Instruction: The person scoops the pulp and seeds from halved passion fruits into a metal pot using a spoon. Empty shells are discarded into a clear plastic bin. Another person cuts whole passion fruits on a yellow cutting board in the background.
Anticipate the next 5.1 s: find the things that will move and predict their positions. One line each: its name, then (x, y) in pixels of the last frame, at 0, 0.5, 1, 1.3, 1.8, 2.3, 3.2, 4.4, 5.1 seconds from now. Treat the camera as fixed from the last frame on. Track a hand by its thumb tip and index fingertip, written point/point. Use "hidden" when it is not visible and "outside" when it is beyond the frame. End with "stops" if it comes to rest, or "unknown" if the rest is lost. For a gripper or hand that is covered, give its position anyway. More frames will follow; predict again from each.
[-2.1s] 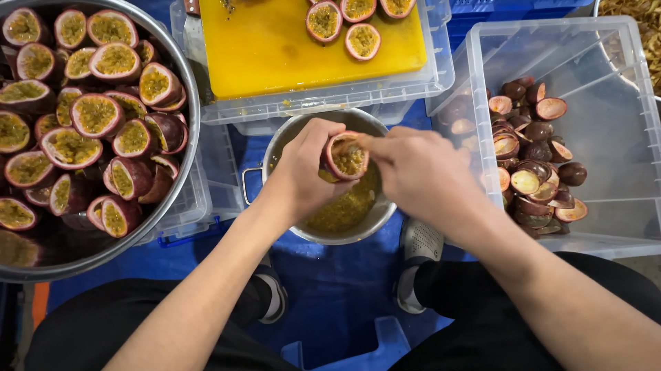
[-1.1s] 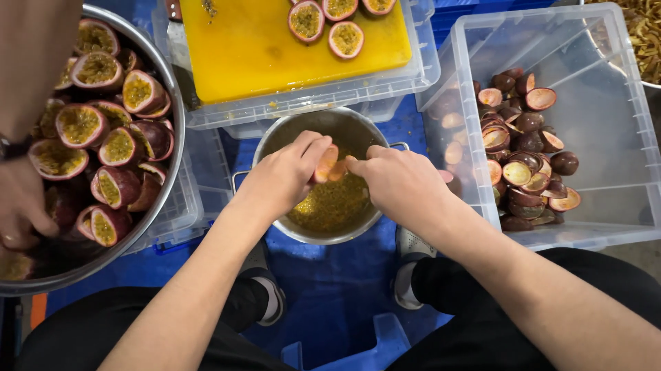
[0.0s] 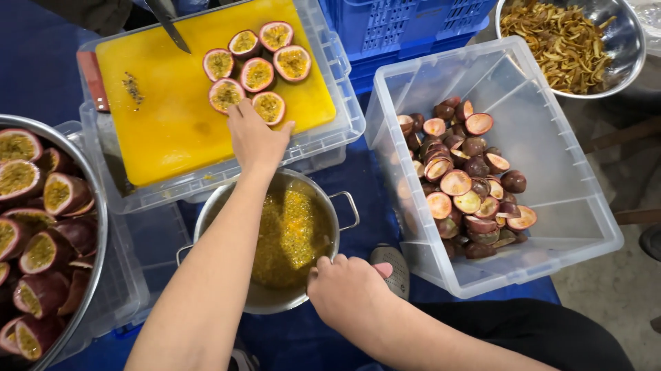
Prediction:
small gold spoon: hidden (306, 186) (229, 218) (223, 226) (228, 239) (229, 231) (232, 243) (221, 251) (223, 258)
passion fruit half: (268, 107) (249, 165) (196, 255) (180, 260) (188, 256) (184, 261) (190, 266) (174, 283) (181, 280)
left hand: (291, 122)/(250, 103) (274, 173)/(238, 151) (253, 249)/(205, 215) (246, 248)/(199, 216) (246, 249)/(210, 215) (249, 251)/(214, 228) (253, 255)/(224, 231) (255, 284)/(239, 228) (247, 283)/(242, 229)
right hand: (332, 290)/(329, 285) (342, 205)/(319, 182) (263, 239)/(240, 217) (255, 244)/(239, 231) (257, 257)/(248, 247) (265, 258)/(242, 224) (264, 263)/(243, 240) (265, 264)/(232, 245) (268, 271)/(235, 252)

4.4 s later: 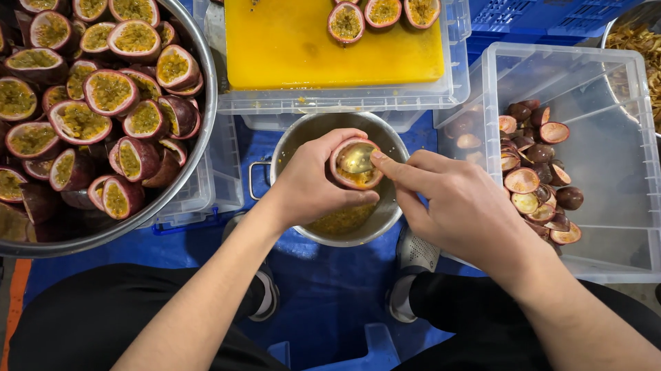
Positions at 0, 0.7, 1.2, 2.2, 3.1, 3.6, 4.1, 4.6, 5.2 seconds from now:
small gold spoon: (360, 159) (359, 166) (366, 168) (372, 181) (370, 168) (375, 171) (382, 173) (381, 179) (376, 179)
passion fruit half: (356, 164) (356, 164) (361, 171) (362, 177) (366, 168) (367, 172) (369, 176) (370, 181) (372, 182)
left hand: (379, 200)/(372, 145) (367, 198)/(373, 147) (370, 203)/(376, 154) (368, 207)/(375, 160) (382, 205)/(378, 142) (376, 207)/(376, 155) (377, 212)/(379, 161) (374, 215)/(381, 164) (378, 215)/(383, 164)
right hand: (402, 182)/(374, 156) (404, 189)/(372, 164) (410, 192)/(376, 161) (416, 199)/(372, 168) (419, 188)/(384, 165) (425, 185)/(386, 167) (433, 190)/(390, 168) (433, 195)/(391, 172) (418, 195)/(385, 169)

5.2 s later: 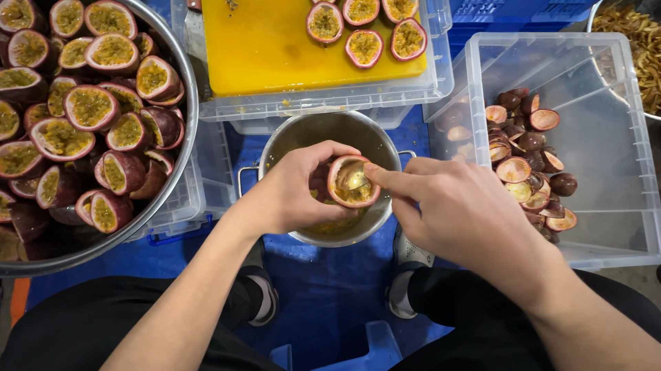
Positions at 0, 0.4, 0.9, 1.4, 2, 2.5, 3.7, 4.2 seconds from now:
small gold spoon: (357, 178) (357, 178) (354, 188) (354, 185) (348, 179) (342, 161) hidden hidden
passion fruit half: (353, 181) (354, 181) (353, 189) (352, 187) (335, 173) (339, 168) (345, 144) (598, 183)
left hand: (360, 215)/(364, 163) (359, 217)/(364, 164) (355, 224)/(373, 177) (358, 223)/(371, 171) (327, 196)/(338, 154) (333, 189)/(339, 149) (343, 169)/(333, 129) (584, 193)/(574, 113)
right hand: (399, 192)/(366, 168) (402, 195)/(366, 171) (404, 206)/(366, 188) (401, 200)/(369, 182) (382, 192)/(354, 183) (380, 180)/(356, 162) (399, 218)/(393, 213) (410, 243)/(402, 245)

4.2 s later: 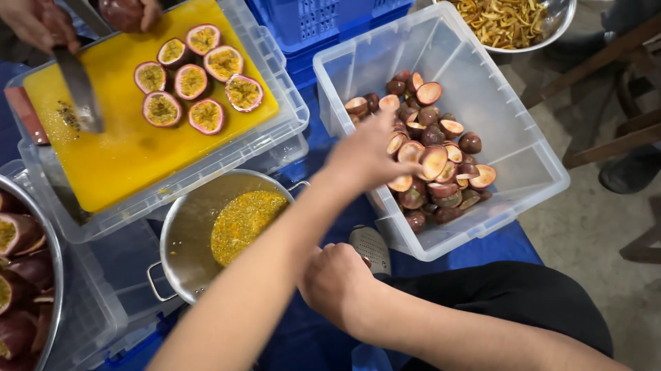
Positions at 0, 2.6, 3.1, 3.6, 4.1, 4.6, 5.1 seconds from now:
small gold spoon: hidden (109, 222) (109, 222) (109, 222) (174, 186) (180, 181) (216, 74)
passion fruit half: (433, 162) (417, 183) stops
left hand: (427, 174)/(395, 104) (22, 320)/outside (29, 317)/outside (15, 326)/outside (41, 286)/(23, 283) (62, 251)/(42, 238) (186, 157)/(150, 136)

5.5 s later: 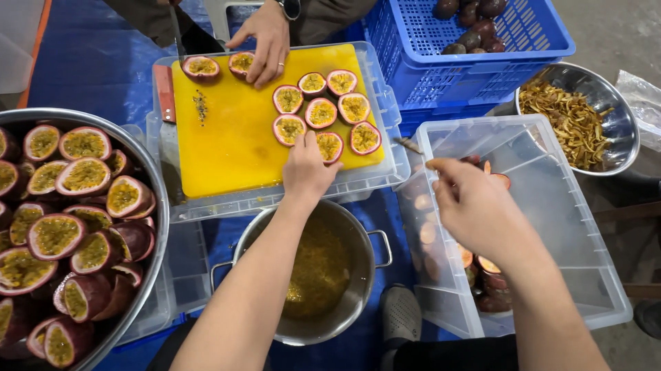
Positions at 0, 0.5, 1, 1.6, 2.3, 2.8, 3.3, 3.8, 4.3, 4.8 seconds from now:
small gold spoon: (415, 148) (358, 173) (294, 246) (295, 248) (303, 254) (314, 270) (316, 279) (315, 282) (315, 280) (322, 304)
passion fruit half: (327, 147) (337, 192) (283, 262) (288, 257) (292, 256) (303, 273) (300, 283) (301, 285) (300, 289) (305, 295)
left hand: (339, 165)/(313, 132) (353, 215)/(322, 175) (312, 281)/(268, 236) (313, 274)/(273, 237) (315, 276)/(280, 242) (312, 309)/(305, 249) (298, 324)/(313, 256) (294, 322)/(315, 263) (294, 326)/(318, 270) (300, 336)/(325, 279)
right hand: (438, 188)/(426, 173) (389, 210)/(373, 183) (335, 277)/(316, 254) (332, 281)/(317, 261) (345, 288)/(316, 254) (361, 290)/(326, 265) (364, 293)/(333, 279) (360, 290)/(329, 281) (347, 288)/(332, 272) (352, 282)/(337, 295)

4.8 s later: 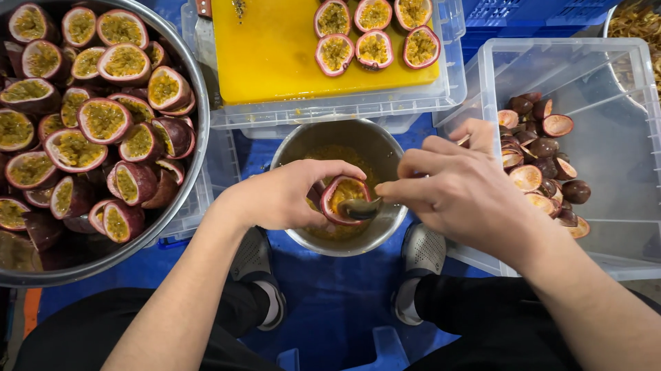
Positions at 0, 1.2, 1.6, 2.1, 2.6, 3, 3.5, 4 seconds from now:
small gold spoon: (364, 207) (362, 177) (358, 175) (372, 178) (378, 227) (372, 239) (389, 223) (389, 131)
passion fruit half: (345, 200) (330, 181) (336, 177) (326, 162) (360, 153) (561, 211) stops
passion fruit half: (335, 55) (335, 55) (335, 55) (335, 55) (335, 55) (335, 55) (331, 55) (338, 133)
left hand: (339, 234)/(367, 186) (329, 203)/(337, 163) (328, 191)/(340, 165) (318, 177)/(334, 142) (395, 174)/(376, 154) (465, 124)/(449, 82) (345, 78)/(326, 49) (357, 157)/(325, 116)
right hand: (399, 186)/(382, 197) (390, 187)/(389, 194) (388, 192)/(369, 185) (409, 196)/(387, 187) (384, 246)/(377, 232) (386, 261)/(377, 252) (404, 245)/(394, 239) (430, 162)/(401, 134)

